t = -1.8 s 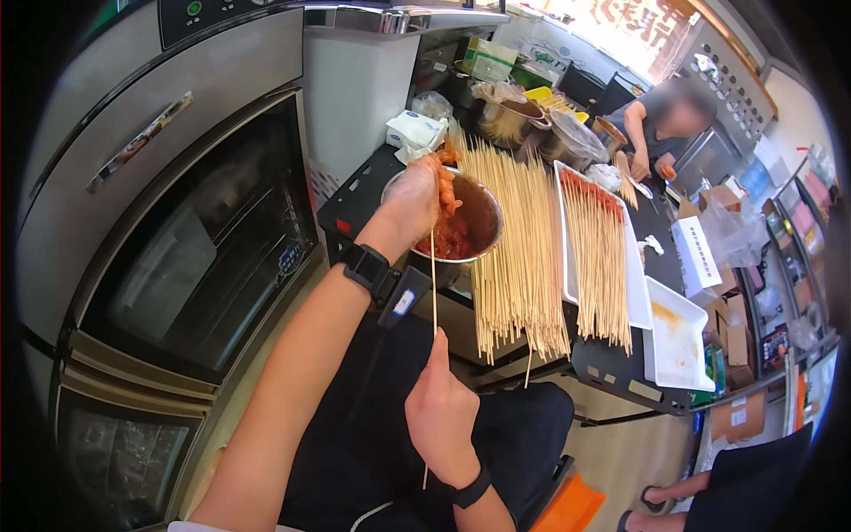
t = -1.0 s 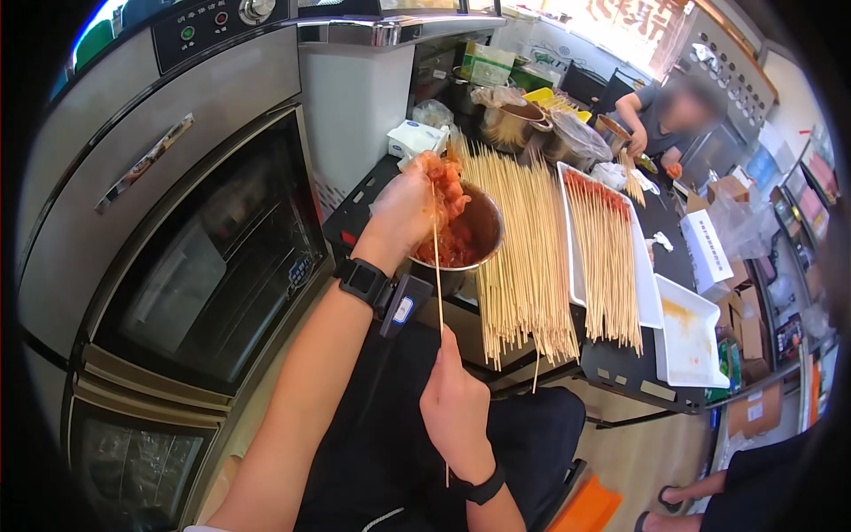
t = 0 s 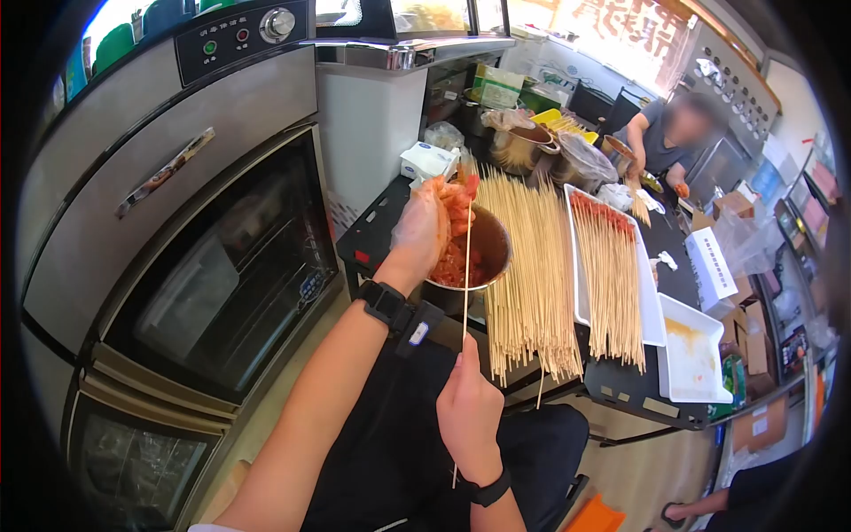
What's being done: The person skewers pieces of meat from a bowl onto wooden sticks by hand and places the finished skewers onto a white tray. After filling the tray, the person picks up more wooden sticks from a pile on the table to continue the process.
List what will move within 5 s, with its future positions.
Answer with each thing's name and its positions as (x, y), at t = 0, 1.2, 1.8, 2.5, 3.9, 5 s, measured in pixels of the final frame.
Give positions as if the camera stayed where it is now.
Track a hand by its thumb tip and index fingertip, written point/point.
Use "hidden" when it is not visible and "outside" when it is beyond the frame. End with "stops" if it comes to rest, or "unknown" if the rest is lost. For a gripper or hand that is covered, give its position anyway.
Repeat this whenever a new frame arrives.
wooden skewer: (464, 332) (457, 339) (543, 327) hidden hidden hidden
wooden skewer: hidden hidden hidden hidden (573, 302) (525, 320)
piece of red marinated meat: (471, 186) (459, 208) (540, 204) hidden hidden hidden
piece of red marinated meat: hidden hidden hidden hidden (468, 229) (466, 206)
left hand: (440, 182)/(462, 189) (453, 191)/(469, 210) (435, 173)/(466, 206) (463, 188)/(472, 217) (456, 239)/(473, 236) (468, 202)/(481, 220)
right hand: (456, 369)/(472, 334) (455, 375)/(466, 338) (540, 343)/(550, 320) (543, 354)/(552, 353) (544, 349)/(545, 328) (519, 362)/(507, 345)

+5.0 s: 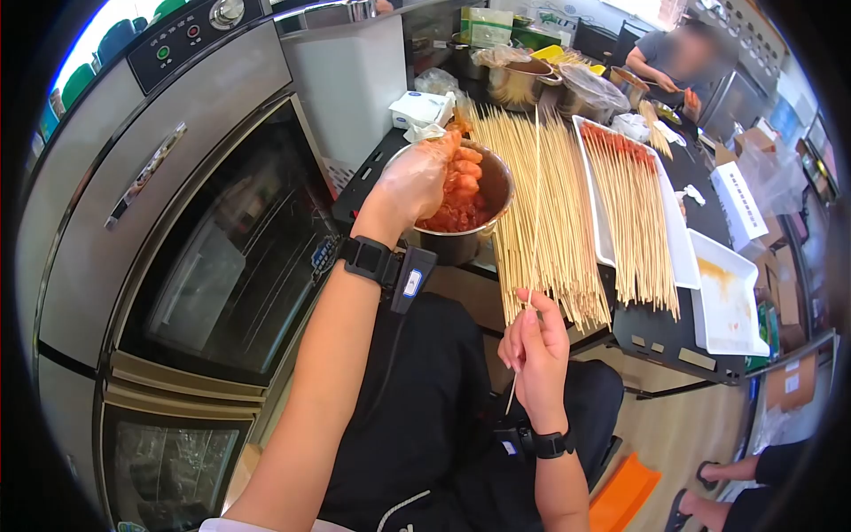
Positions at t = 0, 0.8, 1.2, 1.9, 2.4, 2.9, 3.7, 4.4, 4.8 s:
wooden skewer: (533, 263) (557, 293) (520, 315) (488, 316) (482, 318) (481, 317) (465, 320) (510, 306) (661, 225)
piece of red marinated meat: (453, 142) (452, 136) (467, 141) (454, 133) (456, 137) (453, 142) (451, 158) (506, 147) (651, 160)
left hand: (453, 137)/(473, 156) (449, 130)/(470, 135) (472, 141)/(480, 143) (440, 114)/(481, 124) (451, 123)/(480, 134) (455, 130)/(479, 143) (453, 142)/(479, 146) (461, 134)/(494, 157) (470, 185)/(478, 181)
right hand: (530, 313)/(515, 294) (568, 290)/(551, 284) (522, 298)/(507, 281) (485, 309)/(477, 290) (479, 305)/(473, 286) (479, 305)/(476, 286) (456, 302)/(466, 275) (510, 268)/(517, 246) (655, 196)/(663, 184)

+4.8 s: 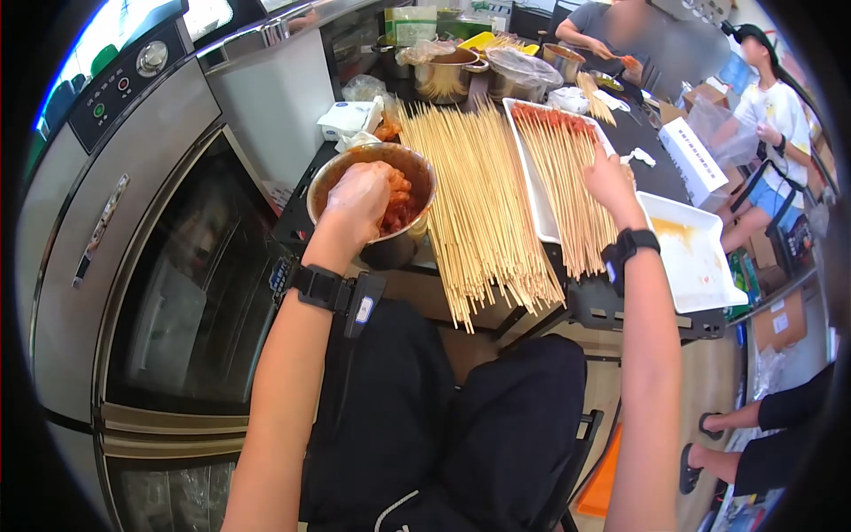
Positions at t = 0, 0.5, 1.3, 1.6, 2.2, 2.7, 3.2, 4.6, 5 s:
wooden skewer: hidden hidden hidden hidden (510, 225) (550, 173) (478, 224) (415, 291) (418, 297)
piece of red marinated meat: hidden hidden hidden hidden (367, 181) (373, 169) (362, 154) (338, 135) (342, 139)
left hand: (392, 187)/(401, 182) (379, 209)/(386, 202) (375, 219)/(383, 211) (403, 187)/(397, 191) (363, 190)/(368, 190) (380, 170)/(372, 177) (376, 155)/(384, 166) (333, 127)/(359, 140) (342, 133)/(359, 137)
right hand: (594, 165)/(601, 151) (572, 200)/(571, 202) (573, 190)/(574, 186) (527, 208)/(531, 202) (505, 224)/(510, 218) (522, 233)/(510, 216) (474, 272)/(450, 261) (428, 328)/(416, 303) (427, 332)/(417, 305)

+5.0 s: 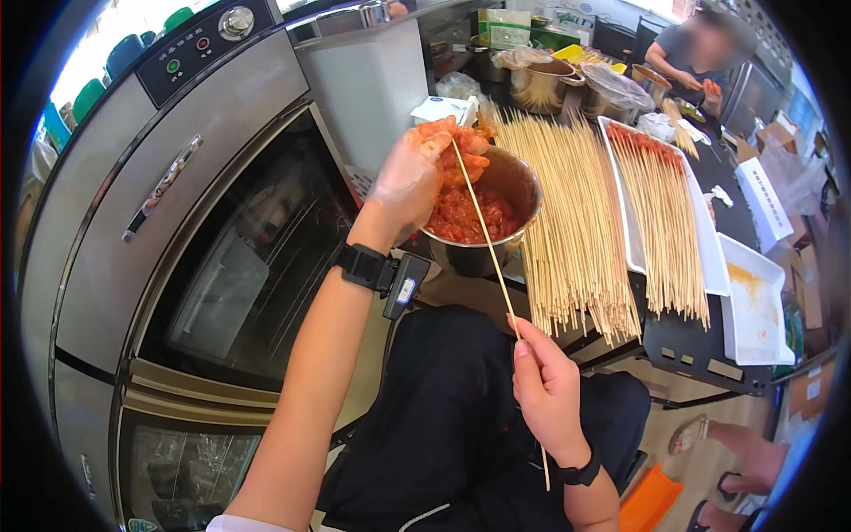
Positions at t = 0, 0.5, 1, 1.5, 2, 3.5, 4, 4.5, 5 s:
wooden skewer: (512, 313) (517, 311) (509, 309) (640, 271) hidden hidden hidden hidden hidden
wooden skewer: hidden hidden hidden hidden hidden (571, 239) (578, 253) (562, 314) (519, 338)
piece of red marinated meat: (451, 133) (465, 134) (462, 131) (632, 144) hidden hidden hidden hidden hidden
piece of red marinated meat: hidden hidden hidden hidden hidden (468, 142) (476, 144) (479, 148) (492, 161)
left hand: (453, 127)/(468, 134) (467, 129)/(487, 137) (457, 126)/(484, 138) (502, 165)/(507, 164) (481, 221)/(479, 220) (472, 132)/(493, 150) (470, 140)/(488, 142) (476, 139)/(487, 152) (490, 153)/(503, 162)
right hand: (516, 351)/(509, 321) (522, 344)/(516, 316) (513, 346)/(513, 315) (641, 254)/(639, 233) (598, 244)/(599, 237) (556, 326)/(551, 289) (548, 352)/(556, 316) (547, 351)/(561, 303) (516, 298)/(512, 265)

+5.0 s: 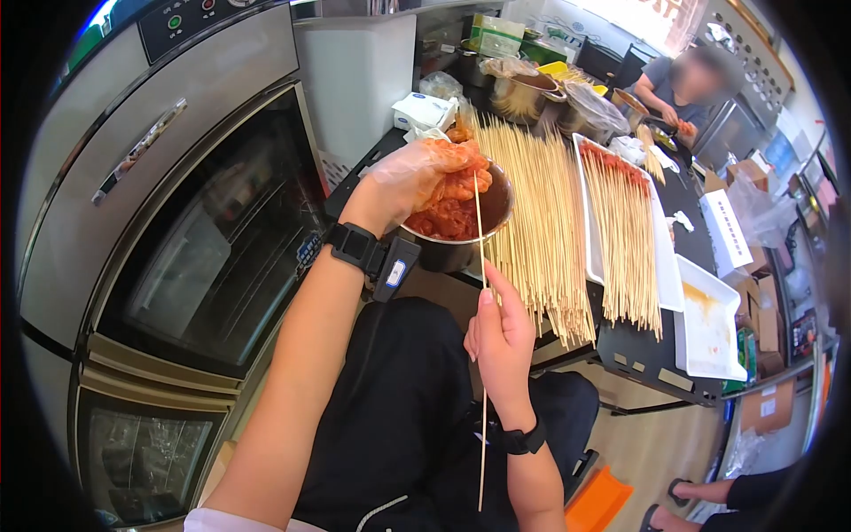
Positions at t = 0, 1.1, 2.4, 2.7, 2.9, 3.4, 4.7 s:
wooden skewer: (485, 332) (469, 331) (638, 295) (653, 244) hidden hidden hidden
piece of red marinated meat: (473, 164) (461, 163) (645, 173) (647, 182) hidden hidden hidden
left hand: (474, 156)/(484, 166) (472, 158)/(480, 166) (461, 135)/(481, 141) (468, 141)/(486, 145) (471, 144)/(490, 149) (458, 178)/(458, 176) (468, 157)/(481, 171)
right hand: (485, 295)/(483, 264) (470, 266)/(467, 250) (640, 229)/(647, 212) (647, 220)/(657, 209) (633, 241)/(640, 241) (614, 238)/(616, 236) (553, 299)/(550, 266)

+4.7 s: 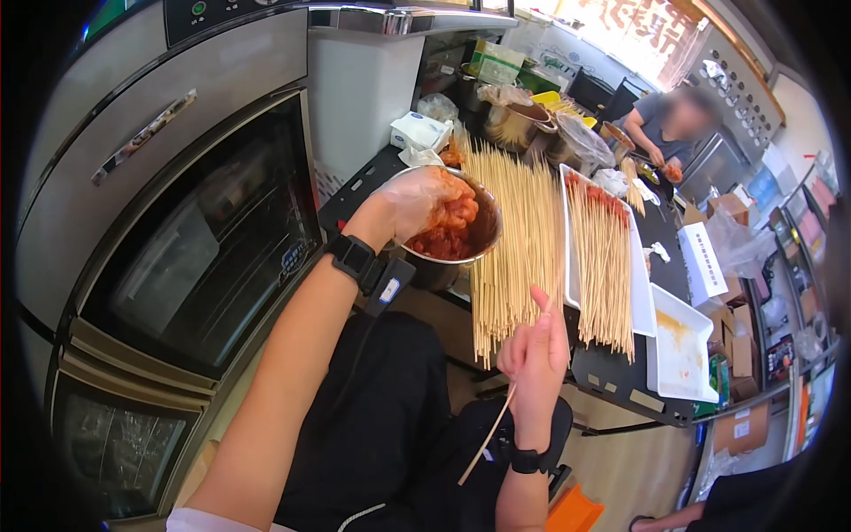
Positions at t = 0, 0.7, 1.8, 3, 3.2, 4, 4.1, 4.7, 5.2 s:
wooden skewer: (537, 332) (496, 353) (484, 342) (458, 326) (445, 320) (437, 313) (435, 312) (468, 323) (634, 286)
piece of red marinated meat: (461, 194) (466, 188) (462, 170) (458, 166) (457, 163) (448, 159) (447, 158) (457, 166) (632, 218)
left hand: (464, 183)/(474, 196) (463, 177)/(471, 189) (460, 157)/(479, 178) (461, 161)/(469, 180) (459, 159)/(468, 180) (448, 149)/(461, 166) (451, 152)/(460, 170) (449, 157)/(466, 167) (455, 192)/(461, 195)
right hand: (536, 319)/(534, 290) (493, 333)/(489, 304) (480, 328)/(482, 298) (454, 305)/(468, 266) (440, 296)/(459, 254) (432, 281)/(454, 241) (432, 276)/(452, 237) (473, 348)/(475, 324) (633, 271)/(631, 266)

